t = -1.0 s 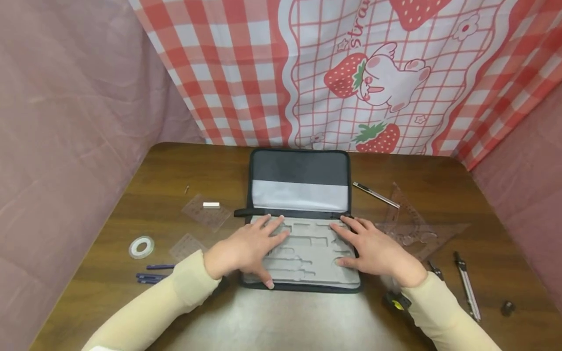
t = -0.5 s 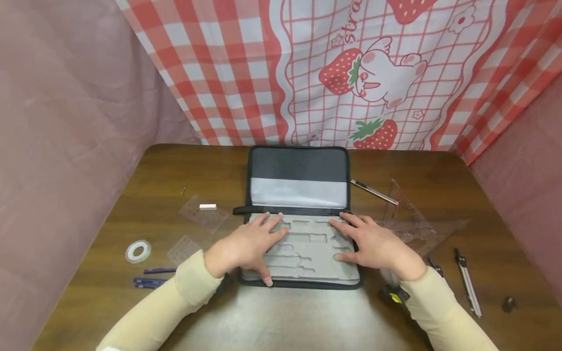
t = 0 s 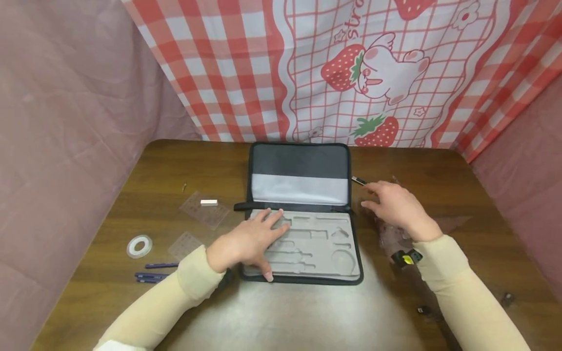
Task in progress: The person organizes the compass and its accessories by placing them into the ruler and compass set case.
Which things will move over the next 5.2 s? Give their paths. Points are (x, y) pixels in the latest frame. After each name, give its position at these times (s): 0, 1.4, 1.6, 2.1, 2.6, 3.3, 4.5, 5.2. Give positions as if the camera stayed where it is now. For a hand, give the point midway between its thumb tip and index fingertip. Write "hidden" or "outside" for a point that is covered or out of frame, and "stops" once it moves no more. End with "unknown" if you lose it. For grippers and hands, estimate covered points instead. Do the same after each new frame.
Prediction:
slim silver and black ruling pen: (371, 187) (370, 179) (361, 188) (324, 208) (318, 217) stops
right hand: (366, 199) (369, 179) (358, 186) (326, 209) (316, 217) stops

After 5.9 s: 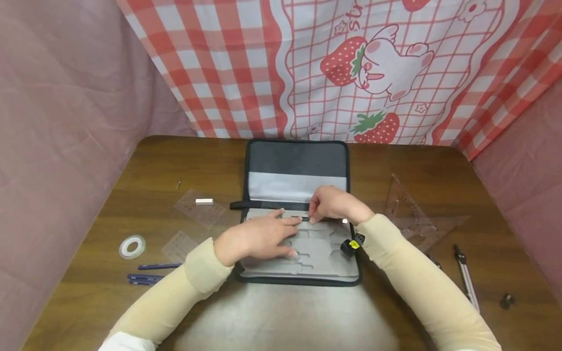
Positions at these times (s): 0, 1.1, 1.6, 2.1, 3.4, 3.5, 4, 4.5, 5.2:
small black compass pen adapter: hidden (406, 298) (406, 298) (406, 298) (398, 283) (387, 270) (342, 228) (338, 231) (340, 232)
right hand: (316, 219) (404, 226) (409, 232) (406, 226) (397, 285) (387, 272) (343, 229) (342, 232) (345, 233)

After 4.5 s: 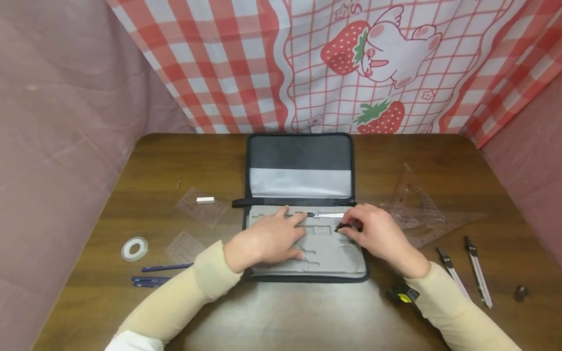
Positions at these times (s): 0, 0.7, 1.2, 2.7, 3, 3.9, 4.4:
left hand: (310, 243) (340, 256) (341, 257) (343, 257) (342, 256) (342, 257) (342, 252)
right hand: (347, 228) (350, 229) (353, 229) (359, 225) (393, 210) (449, 256) (447, 257)

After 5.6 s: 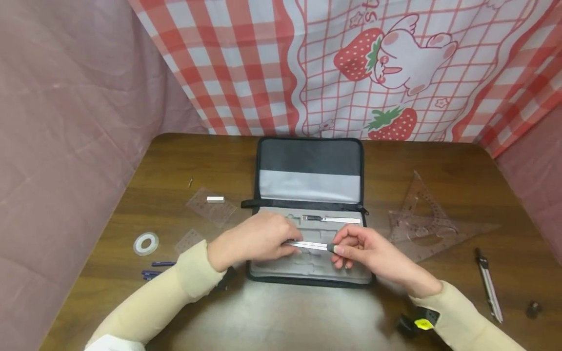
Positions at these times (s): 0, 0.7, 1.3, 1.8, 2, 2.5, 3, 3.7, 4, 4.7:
silver compass with black head: (313, 246) (295, 250) (291, 254) stops
small pencil lead tube: (451, 327) (451, 327) (451, 327) (451, 327) (451, 327) (451, 327) (451, 327) (451, 327) (451, 327) (385, 278)
left hand: (303, 250) (283, 252) (275, 252) stops
right hand: (340, 248) (326, 255) (320, 257) (321, 254) (321, 252) (319, 251) (319, 250) (392, 256) (416, 313) (391, 282)

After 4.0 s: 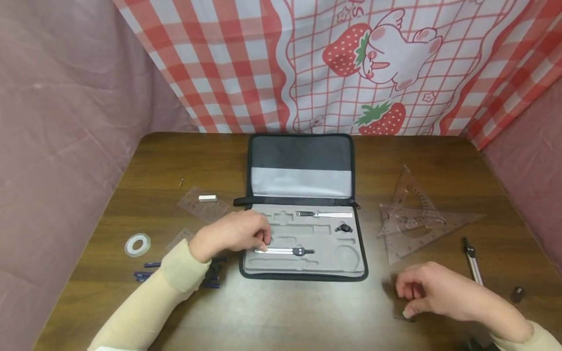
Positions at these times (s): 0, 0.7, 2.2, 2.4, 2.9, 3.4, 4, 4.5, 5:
small pencil lead tube: (403, 317) (376, 271) (346, 241) stops
silver compass with black head: (476, 270) (476, 270) (476, 270) (476, 270) (476, 270) (476, 270) (476, 270) (464, 271) (347, 261)
right hand: (407, 304) (382, 274) (351, 244) (351, 246) (352, 246) (422, 211) (468, 248) (458, 246) (363, 248)

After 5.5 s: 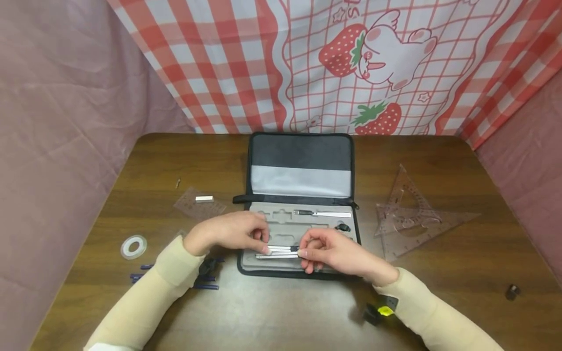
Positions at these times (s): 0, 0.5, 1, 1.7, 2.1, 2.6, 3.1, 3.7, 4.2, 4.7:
right hand: (306, 253) (300, 258) (315, 261) (308, 260) (304, 261) (301, 258) stops

